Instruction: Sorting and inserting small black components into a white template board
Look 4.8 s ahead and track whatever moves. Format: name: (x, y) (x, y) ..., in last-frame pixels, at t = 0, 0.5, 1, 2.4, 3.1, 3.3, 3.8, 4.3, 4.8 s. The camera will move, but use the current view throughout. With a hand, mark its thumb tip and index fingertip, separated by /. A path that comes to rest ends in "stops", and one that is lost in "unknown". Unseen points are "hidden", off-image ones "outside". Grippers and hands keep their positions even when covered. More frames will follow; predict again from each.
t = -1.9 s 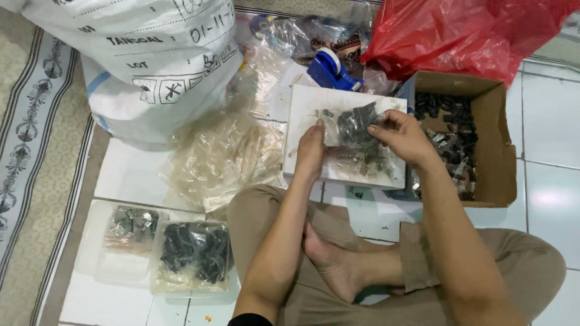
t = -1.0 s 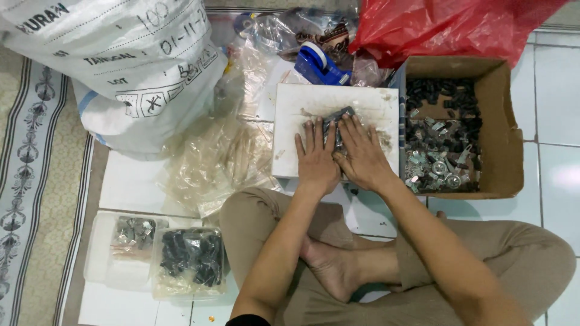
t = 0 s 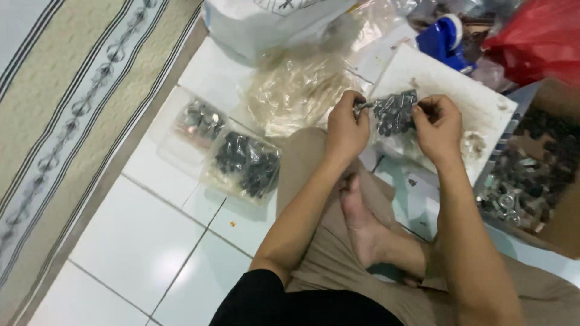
clear bag of black components: (394, 112) (240, 156) (237, 156) (275, 167) stops
left hand: (365, 111)/(363, 101) (212, 173)/(206, 167) (246, 180)/(227, 153) (521, 160)/(533, 150) (516, 136)/(523, 126) (516, 125)/(522, 126) (519, 168)/(519, 163) (516, 172)/(515, 168) (512, 173)/(512, 168)
right hand: (416, 108)/(422, 102) (247, 140)/(248, 133) (230, 183)/(232, 145) (474, 182)/(474, 183) (548, 181)/(549, 181) (544, 181)/(542, 176) (522, 184)/(520, 181) (528, 183)/(520, 178) (525, 174)/(515, 170)

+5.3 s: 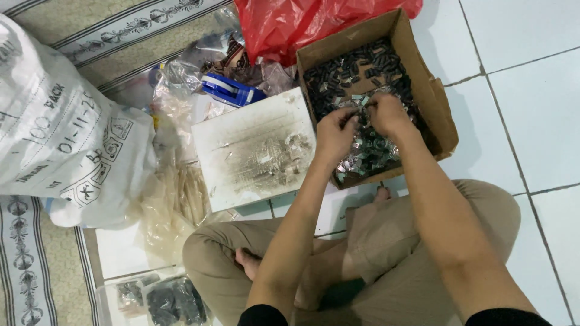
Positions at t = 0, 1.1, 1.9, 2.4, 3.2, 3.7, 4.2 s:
small black component with metal clip: hidden (300, 142) (301, 148) (298, 141) (298, 100) stops
left hand: (355, 117)/(356, 109) (296, 150)/(294, 142) (303, 152)/(300, 144) (300, 147)/(298, 139) (287, 146)/(286, 136) (287, 144)/(287, 136) (295, 146)/(294, 135)
right hand: (372, 106)/(368, 102) (308, 143)/(307, 135) (305, 149)/(301, 144) (303, 143)/(298, 136) (301, 103)/(299, 97) (300, 109)/(296, 99) (346, 92)/(343, 75)

